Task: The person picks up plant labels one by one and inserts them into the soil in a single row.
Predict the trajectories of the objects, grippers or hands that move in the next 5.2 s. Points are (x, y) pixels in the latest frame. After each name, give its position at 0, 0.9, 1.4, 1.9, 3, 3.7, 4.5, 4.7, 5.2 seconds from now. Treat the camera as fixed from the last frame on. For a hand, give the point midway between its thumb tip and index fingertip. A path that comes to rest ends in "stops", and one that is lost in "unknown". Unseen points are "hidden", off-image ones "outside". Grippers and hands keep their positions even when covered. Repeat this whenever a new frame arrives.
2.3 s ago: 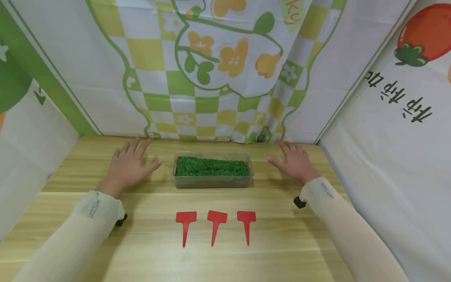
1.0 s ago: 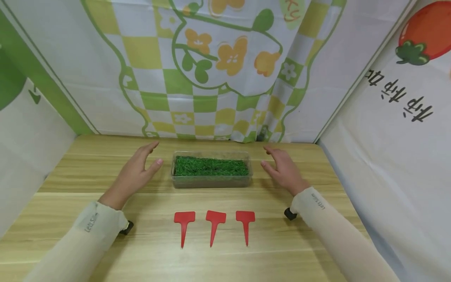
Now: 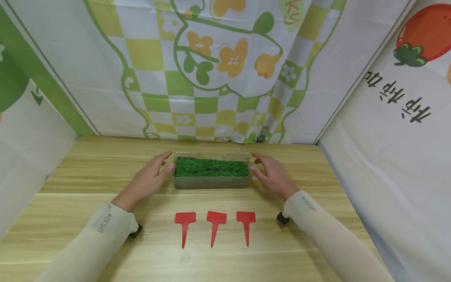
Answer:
left hand: (168, 157) (172, 160) (172, 161) (173, 162) stops
right hand: (245, 160) (241, 162) (243, 161) (243, 163) (244, 165) (243, 166) stops

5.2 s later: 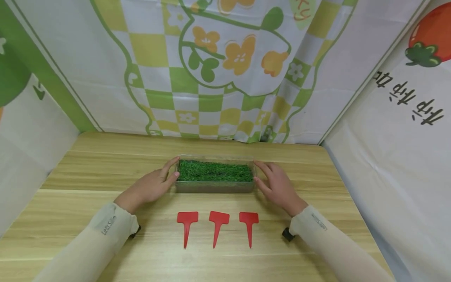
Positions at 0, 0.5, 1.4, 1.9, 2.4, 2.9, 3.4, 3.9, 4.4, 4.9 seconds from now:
red T-shaped plant label: (249, 223) (249, 223) (249, 223) (248, 223) (247, 222) (247, 220) (250, 217) (250, 201) (251, 180) (250, 168)
right hand: (247, 169) (235, 207) (234, 219) (234, 222) (234, 223) (235, 220) (241, 207) (243, 196) (246, 173) (244, 161)

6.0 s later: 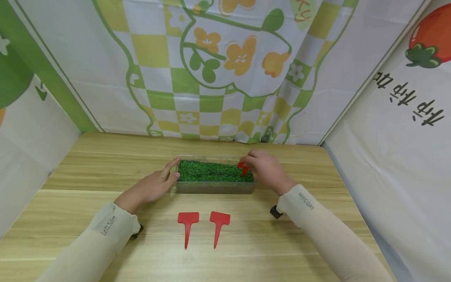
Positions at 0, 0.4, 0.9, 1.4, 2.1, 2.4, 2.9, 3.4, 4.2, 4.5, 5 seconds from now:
right hand: (238, 163) (235, 165) (235, 164) (232, 162) (234, 172) (226, 190) (218, 204) (209, 218) (205, 225) stops

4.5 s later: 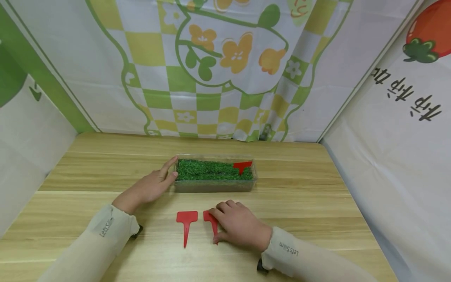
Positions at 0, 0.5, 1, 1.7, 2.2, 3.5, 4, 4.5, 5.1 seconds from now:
red T-shaped plant label: (213, 222) (215, 222) (215, 222) (215, 222) (215, 220) (217, 195) (218, 180) (219, 168) (221, 164)
right hand: (204, 223) (204, 222) (204, 228) (204, 225) (206, 223) (208, 190) (212, 173) (213, 161) (215, 154)

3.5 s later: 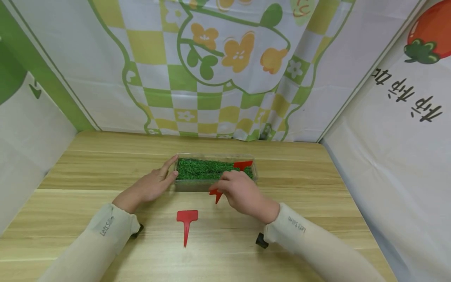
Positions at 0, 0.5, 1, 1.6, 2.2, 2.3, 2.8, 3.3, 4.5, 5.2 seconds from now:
red T-shaped plant label: (218, 194) (219, 179) (220, 167) (222, 163) (219, 164) stops
right hand: (209, 189) (213, 173) (214, 160) (216, 154) (213, 158) (212, 158) (211, 160) (210, 163) (227, 156) (198, 197)

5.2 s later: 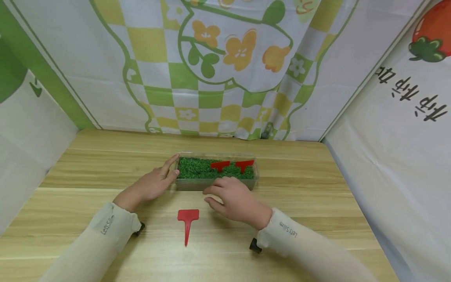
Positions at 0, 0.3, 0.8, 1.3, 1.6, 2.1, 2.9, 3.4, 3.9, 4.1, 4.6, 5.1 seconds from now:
red T-shaped plant label: (188, 221) (188, 221) (188, 221) (186, 222) (186, 221) (187, 219) (195, 194) (201, 170) (202, 162) (202, 163) (200, 164) (198, 166)
right hand: (199, 196) (187, 213) (180, 219) (175, 224) (176, 224) (179, 212) (189, 188) (197, 165) (197, 157) (196, 158) (193, 159) (192, 161)

